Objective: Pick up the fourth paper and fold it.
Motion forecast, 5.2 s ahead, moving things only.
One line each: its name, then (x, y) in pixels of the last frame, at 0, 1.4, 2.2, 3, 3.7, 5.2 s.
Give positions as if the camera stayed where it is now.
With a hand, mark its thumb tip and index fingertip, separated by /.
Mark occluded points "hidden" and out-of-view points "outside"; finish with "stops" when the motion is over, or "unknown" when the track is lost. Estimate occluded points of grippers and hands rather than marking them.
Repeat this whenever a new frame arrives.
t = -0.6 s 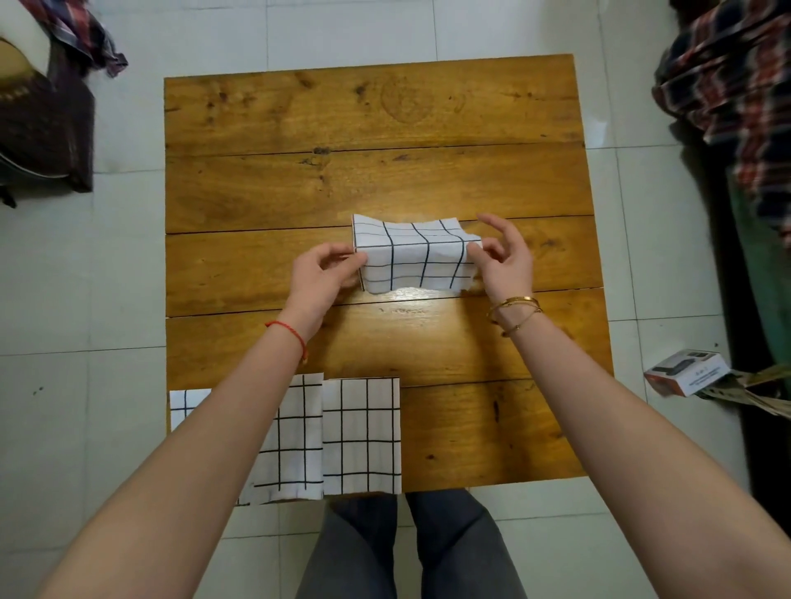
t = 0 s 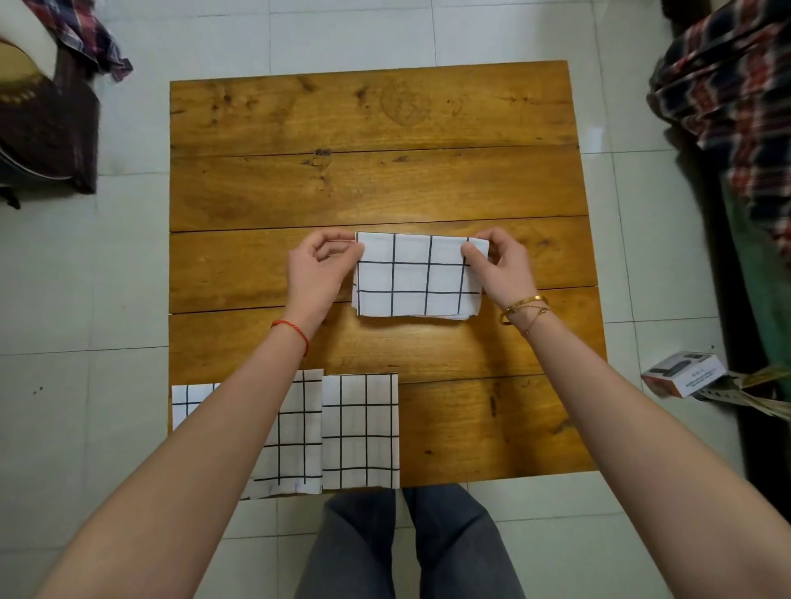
white grid-patterned folded paper: (419, 275) (409, 276) (411, 277) (413, 284) (428, 398) (435, 430)
left hand: (361, 249)/(353, 239) (366, 290)/(366, 246) (363, 321)/(369, 302) (364, 289)/(361, 286) (390, 348)/(399, 340) (406, 493)/(396, 452)
right hand: (464, 244)/(468, 242) (441, 273)/(448, 242) (438, 326)/(436, 306) (451, 268)/(448, 265) (461, 406)/(465, 417) (475, 458)/(475, 423)

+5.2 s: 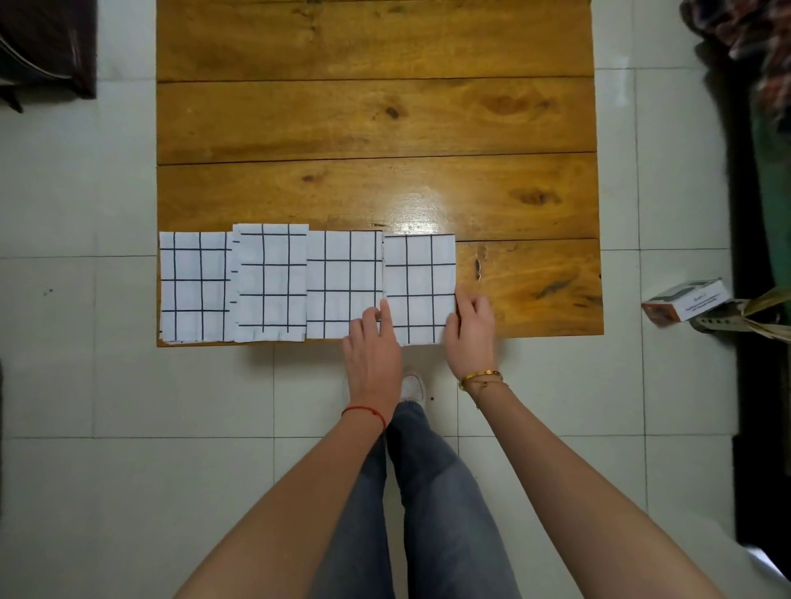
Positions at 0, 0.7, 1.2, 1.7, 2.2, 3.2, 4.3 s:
left hand: (387, 347)/(380, 308) (298, 332)/(290, 296) (278, 330)/(273, 292) (234, 317)/(225, 281) (226, 316)/(219, 279) (164, 320)/(156, 283) (250, 311)/(240, 277)
right hand: (457, 314)/(460, 283) (383, 331)/(385, 296) (368, 320)/(375, 288) (304, 302)/(308, 277) (298, 302)/(304, 272) (236, 317)/(238, 287) (438, 299)/(449, 282)

